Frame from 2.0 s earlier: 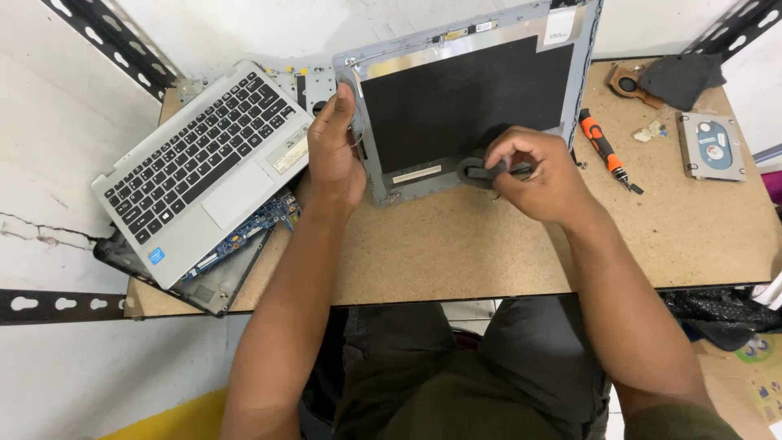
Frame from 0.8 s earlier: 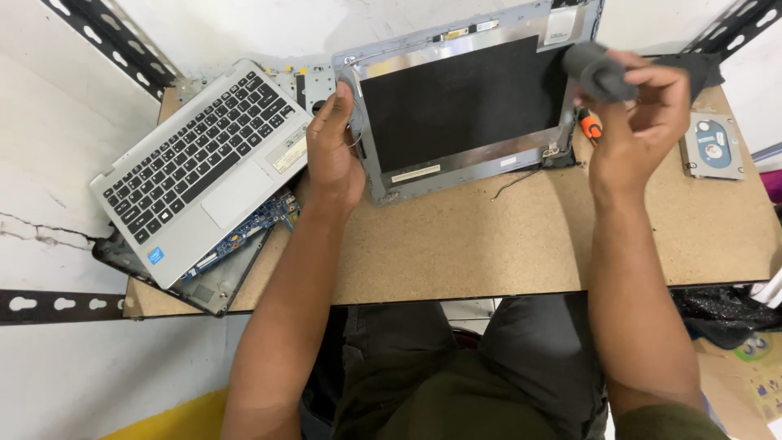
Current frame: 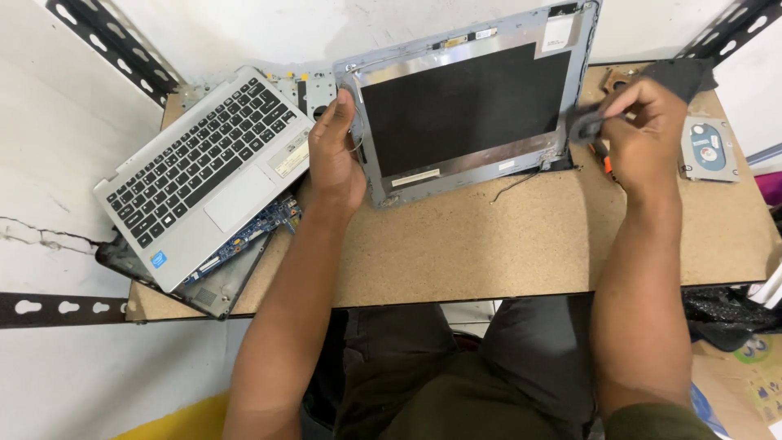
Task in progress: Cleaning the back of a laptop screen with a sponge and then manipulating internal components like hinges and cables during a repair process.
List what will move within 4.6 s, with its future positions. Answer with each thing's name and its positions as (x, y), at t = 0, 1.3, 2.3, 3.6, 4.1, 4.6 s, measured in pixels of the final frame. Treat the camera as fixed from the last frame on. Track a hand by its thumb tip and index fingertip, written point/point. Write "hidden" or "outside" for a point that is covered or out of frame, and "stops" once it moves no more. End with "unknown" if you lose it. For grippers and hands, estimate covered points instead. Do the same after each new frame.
folded dark gray sponge: (588, 125) (525, 76) (529, 62) (576, 65) (547, 73) (567, 71)
right hand: (610, 122)/(607, 117) (548, 102)/(539, 99) (541, 94)/(540, 90) (582, 103)/(584, 95) (562, 105)/(559, 104) (585, 109)/(578, 105)

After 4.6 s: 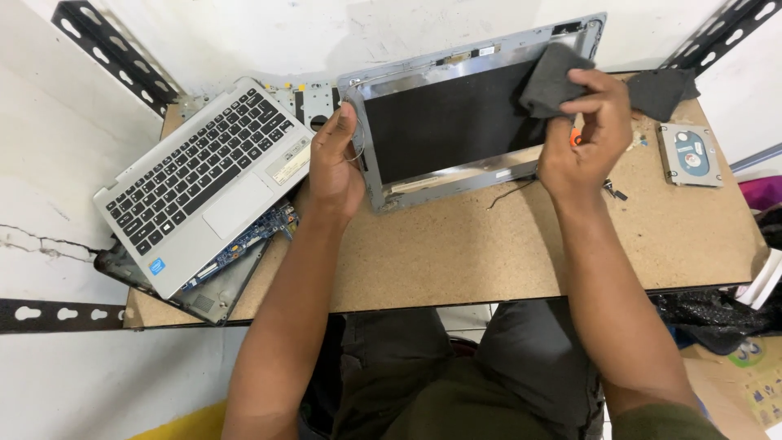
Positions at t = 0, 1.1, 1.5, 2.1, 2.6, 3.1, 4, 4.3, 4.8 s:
folded dark gray sponge: (553, 81) (581, 69) (604, 89) (588, 85) (564, 95) (383, 118) (385, 194) (376, 177) (392, 193)
left hand: (352, 112)/(354, 96) (352, 110)/(355, 97) (353, 114)/(352, 101) (351, 111)/(359, 96) (351, 110)/(369, 99) (345, 112)/(363, 102) (348, 113)/(362, 111) (346, 110)/(361, 104) (341, 110)/(359, 103)
right hand: (571, 116)/(564, 112) (594, 98)/(591, 98) (633, 92)/(645, 87) (585, 91)/(599, 79) (556, 122)/(572, 112) (382, 145)/(395, 148) (391, 211)/(386, 214) (391, 198)/(385, 203) (405, 218)/(399, 222)

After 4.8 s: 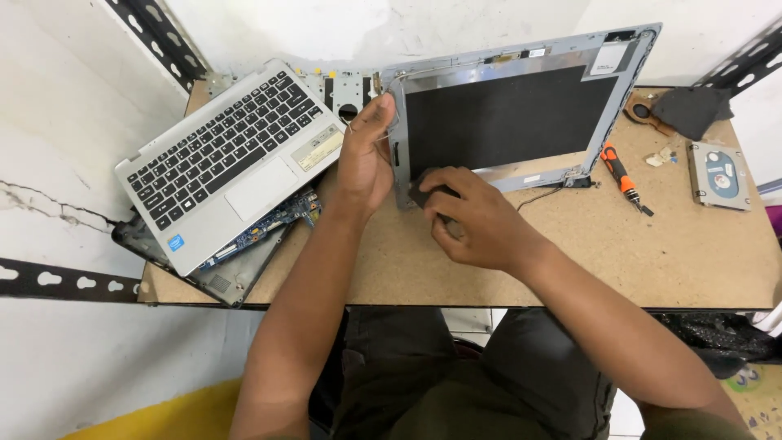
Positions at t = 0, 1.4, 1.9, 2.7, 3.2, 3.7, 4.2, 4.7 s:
folded dark gray sponge: (425, 188) (474, 130) (539, 111) (474, 113) (513, 119) (417, 190) (585, 127) (594, 125)
right hand: (436, 214)/(431, 217) (470, 153)/(477, 147) (536, 117)/(548, 85) (479, 132)/(473, 116) (523, 133)/(514, 121) (437, 201)/(415, 193) (596, 136)/(607, 114) (606, 128)/(618, 107)

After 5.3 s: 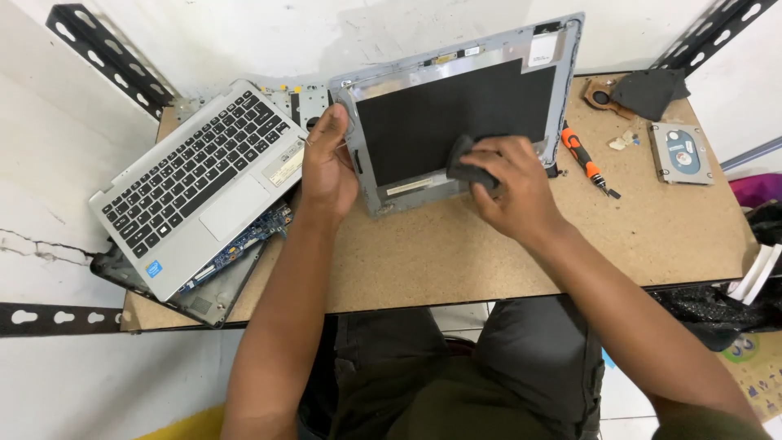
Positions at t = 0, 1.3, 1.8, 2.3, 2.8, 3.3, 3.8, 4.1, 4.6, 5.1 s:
gray laptop screen lid with black panel: (453, 120) (466, 123) stops
folded dark gray sponge: (468, 163) (411, 193) (399, 176) (409, 210) (407, 216) (427, 201) (473, 167) (493, 164) (503, 174) (457, 178)
left hand: (331, 113)/(347, 113) (341, 114)/(362, 115) (344, 119)/(358, 121) (344, 118)/(359, 125) stops
right hand: (475, 177)/(461, 159) (428, 211)/(412, 202) (420, 200)/(397, 178) (426, 218)/(410, 210) (420, 218)/(408, 214) (437, 202)/(416, 193) (480, 170)/(468, 135) (471, 173)/(487, 157) (501, 179)/(502, 169) (451, 178)/(443, 172)

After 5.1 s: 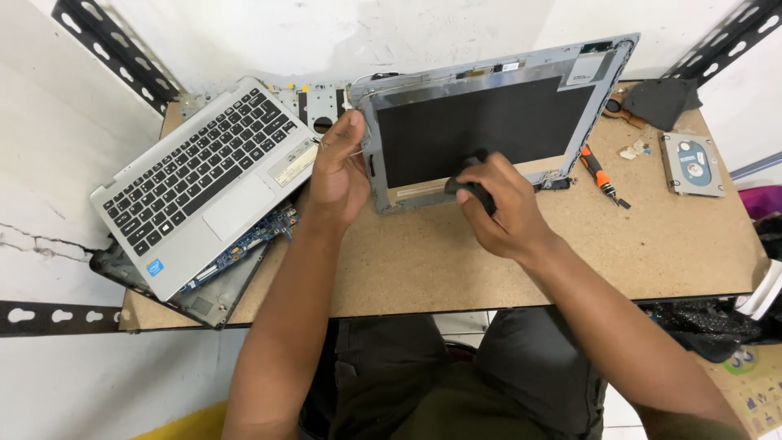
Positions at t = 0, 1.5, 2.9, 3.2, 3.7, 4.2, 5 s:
gray laptop screen lid with black panel: (483, 128) (474, 132) (455, 106) (446, 95) (439, 92) (440, 96) (446, 99)
folded dark gray sponge: (469, 186) (513, 264) (559, 245) (415, 231) (466, 209) (576, 261) (518, 210)
black plastic screen bezel: (556, 185) (556, 185) (556, 185) (556, 185) (556, 185) (556, 185) (478, 187)
left hand: (353, 124)/(367, 131) (342, 118)/(358, 117) (322, 102)/(340, 99) (303, 100)/(326, 88) (305, 104)/(326, 92) (316, 102)/(324, 122) (322, 101)/(337, 100)
right hand: (463, 186)/(455, 179) (526, 256)/(500, 263) (592, 246)/(556, 237) (424, 262)/(422, 231) (476, 226)/(465, 213) (596, 263)/(576, 258) (526, 212)/(509, 202)

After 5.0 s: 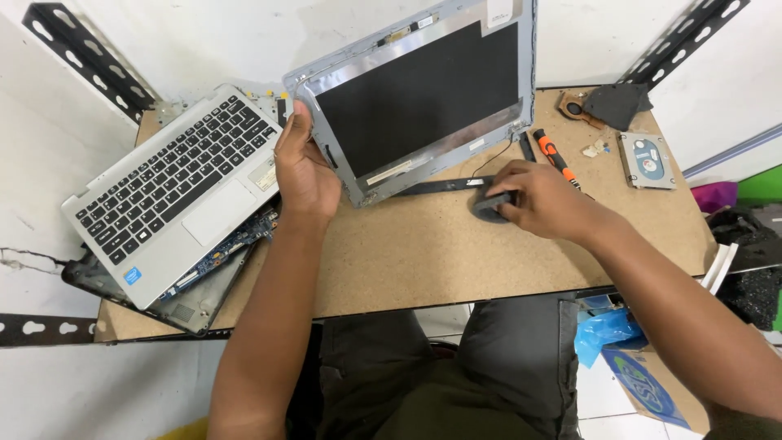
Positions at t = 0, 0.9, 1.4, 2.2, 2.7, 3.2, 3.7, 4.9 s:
folded dark gray sponge: (492, 205) (573, 230) (570, 261) (621, 286) (629, 281) (626, 292) (529, 215) (463, 231)
black plastic screen bezel: (455, 185) (471, 192) stops
left hand: (302, 103)/(317, 103) (306, 106)/(318, 125) (312, 106)/(326, 97) (312, 107)/(325, 94) (312, 112)/(321, 98) (311, 112)/(324, 119) (307, 106)/(326, 110) (313, 107)/(325, 121)
right hand: (500, 207)/(485, 198) (580, 229)/(566, 219) (561, 257)/(572, 273) (647, 272)/(633, 278) (661, 267)/(628, 275) (648, 275)/(624, 273) (549, 221)/(536, 218) (475, 237)/(461, 227)

